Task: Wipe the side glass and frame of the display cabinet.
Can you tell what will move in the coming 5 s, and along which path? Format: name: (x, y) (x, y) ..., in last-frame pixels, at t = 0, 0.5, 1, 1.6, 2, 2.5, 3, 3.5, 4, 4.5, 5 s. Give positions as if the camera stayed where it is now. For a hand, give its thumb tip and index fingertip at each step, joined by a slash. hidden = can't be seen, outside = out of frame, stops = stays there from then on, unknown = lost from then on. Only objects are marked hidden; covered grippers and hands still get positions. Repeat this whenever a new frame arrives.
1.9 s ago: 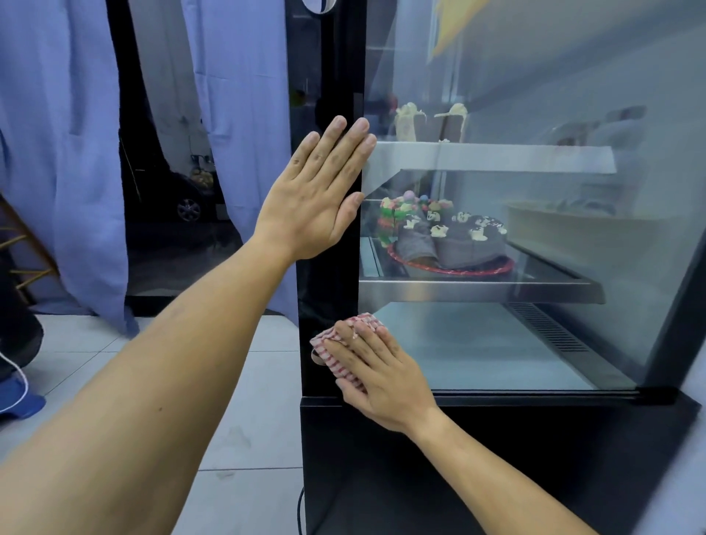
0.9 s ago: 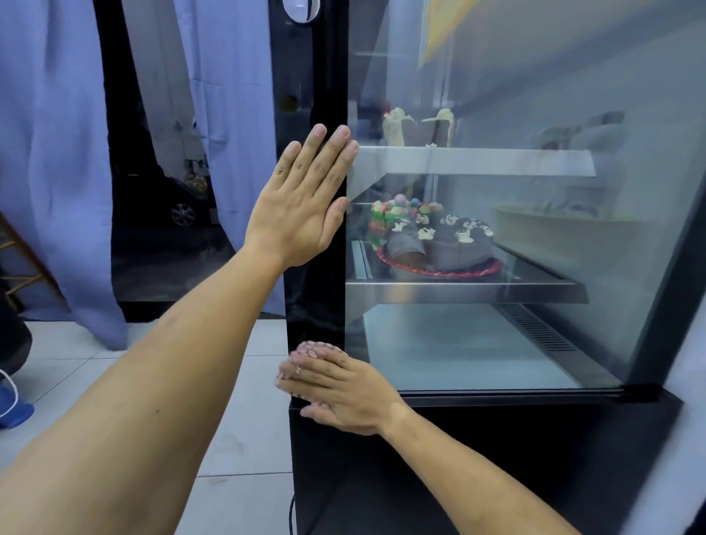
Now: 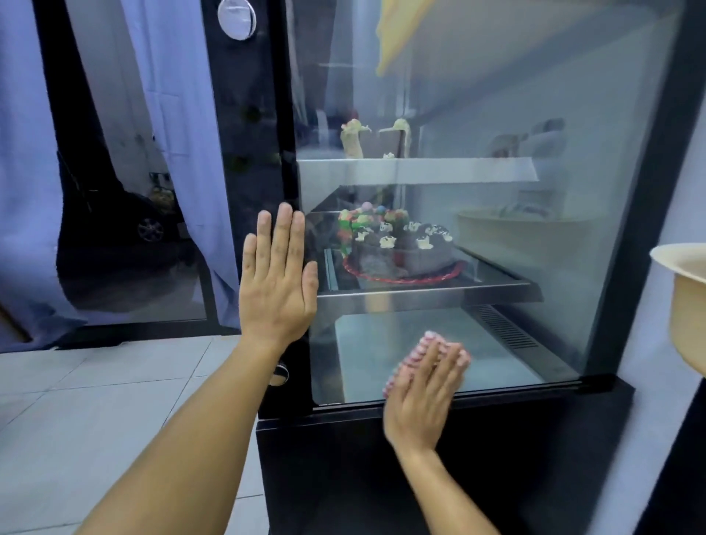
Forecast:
red and white checkered cloth: (425, 361) (463, 349) (492, 339) (500, 325) (557, 329) (613, 312) (518, 280) (420, 306) (352, 317) (294, 328) (303, 355)
left hand: (304, 259)/(288, 211) (304, 264)/(287, 219) (305, 264)/(287, 218) (304, 263)/(287, 217) (305, 263)/(287, 217) (305, 264)/(288, 218) (304, 263)/(287, 219) (304, 264)/(287, 219) (305, 264)/(291, 218) (292, 246)/(300, 198) (293, 247)/(301, 200)
right hand: (412, 368)/(443, 341) (446, 358)/(479, 328) (481, 343)/(525, 327) (478, 330)/(513, 310) (553, 321)/(582, 325) (633, 306)/(644, 307) (508, 288)/(542, 268) (395, 329)/(414, 290) (336, 347)/(334, 309) (281, 360)/(277, 318) (301, 380)/(290, 345)

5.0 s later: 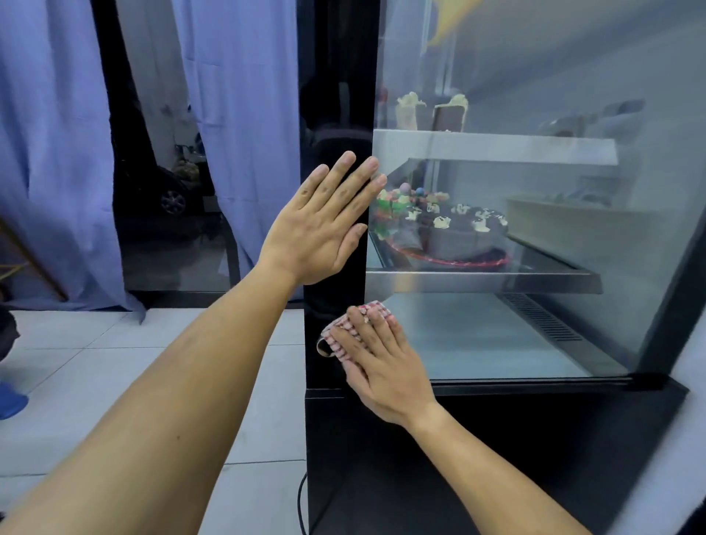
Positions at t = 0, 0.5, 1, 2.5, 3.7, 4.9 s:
red and white checkered cloth: (355, 329) (359, 328) (336, 359) (496, 356) (482, 315) (602, 338)
left hand: (360, 219)/(373, 169) (359, 219)/(373, 169) (359, 217)/(372, 169) (358, 226)/(357, 177) (360, 232)/(353, 184) (381, 261)/(392, 218)
right hand: (351, 353)/(344, 317) (355, 353)/(341, 318) (328, 402)/(308, 366) (480, 359)/(521, 338) (454, 333)/(473, 296) (608, 334)/(633, 333)

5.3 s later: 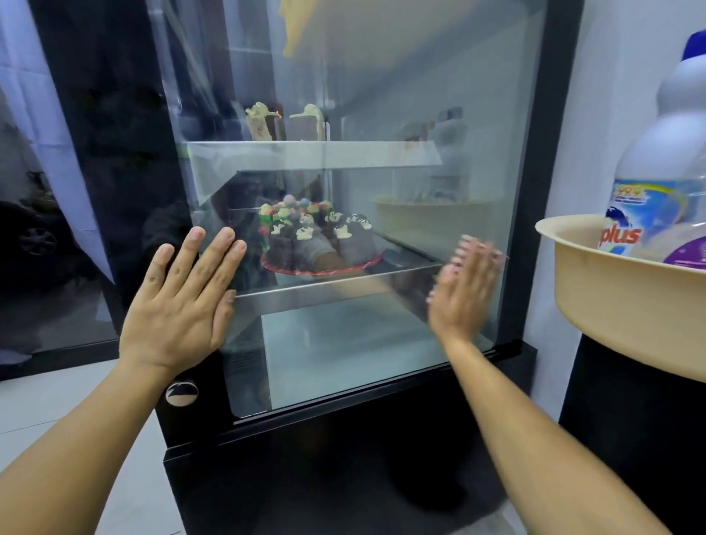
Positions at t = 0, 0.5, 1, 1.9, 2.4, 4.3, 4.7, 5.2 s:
red and white checkered cloth: (467, 265) (475, 239) (459, 285) (417, 345) (477, 330) (264, 400) (231, 390) (231, 404)
right hand: (457, 267)/(481, 244) (465, 243)/(489, 219) (455, 283)/(478, 279) (410, 334)/(435, 346) (467, 320)/(495, 334) (243, 411)/(294, 381) (241, 430)/(205, 391) (182, 473)/(142, 451)

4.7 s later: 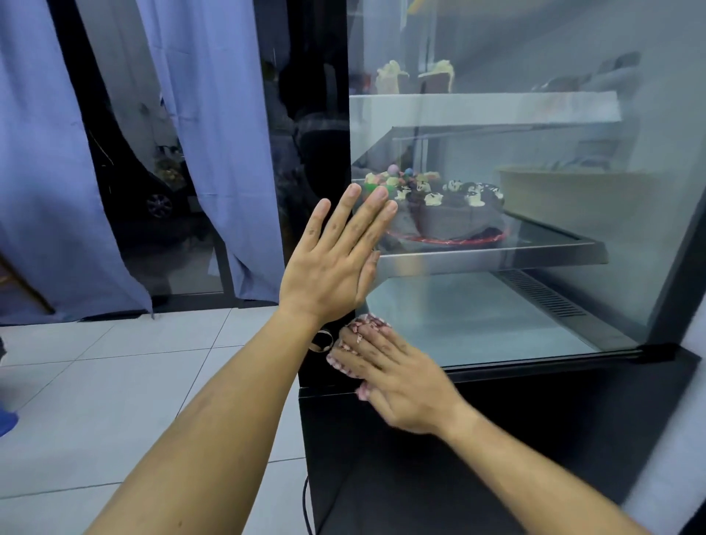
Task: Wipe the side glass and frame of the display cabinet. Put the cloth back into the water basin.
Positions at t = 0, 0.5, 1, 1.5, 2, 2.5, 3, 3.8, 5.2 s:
red and white checkered cloth: (360, 344) (358, 357) (357, 370) (495, 348) (478, 326) (609, 323) (492, 293) outside outside
left hand: (370, 248)/(381, 198) (369, 248)/(379, 199) (369, 247)/(379, 198) (369, 248)/(380, 201) (370, 246)/(379, 197) (369, 248)/(377, 199) (372, 249)/(380, 201) outside outside
right hand: (366, 383)/(339, 341) (314, 411)/(282, 385) (374, 387)/(347, 360) (506, 369)/(481, 340) (444, 345)/(477, 310) (614, 322)/(645, 318) (472, 302)/(505, 271) outside outside

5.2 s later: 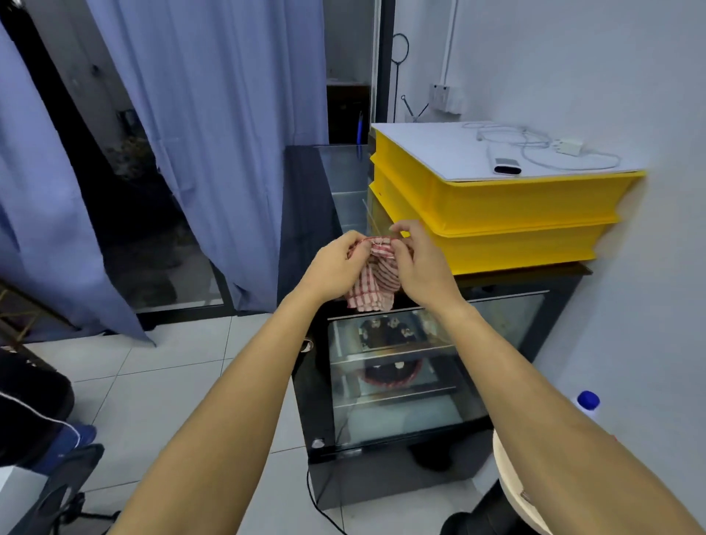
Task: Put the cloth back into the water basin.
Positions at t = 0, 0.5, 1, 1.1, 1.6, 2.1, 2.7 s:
red and white checkered cloth: (375, 274) (389, 300) (476, 411) (494, 439) (553, 516) (538, 506) (533, 508)
left hand: (367, 241)/(373, 249) (382, 297)/(384, 289) (464, 370)/(465, 375) (477, 398)/(476, 403) (528, 472)/(530, 474) (512, 470)/(507, 463) (502, 463)/(499, 463)
right hand: (396, 240)/(389, 236) (432, 265)/(438, 255) (532, 449)/(537, 443) (544, 485)/(551, 477) outside outside/(558, 513) (529, 515)/(537, 516)

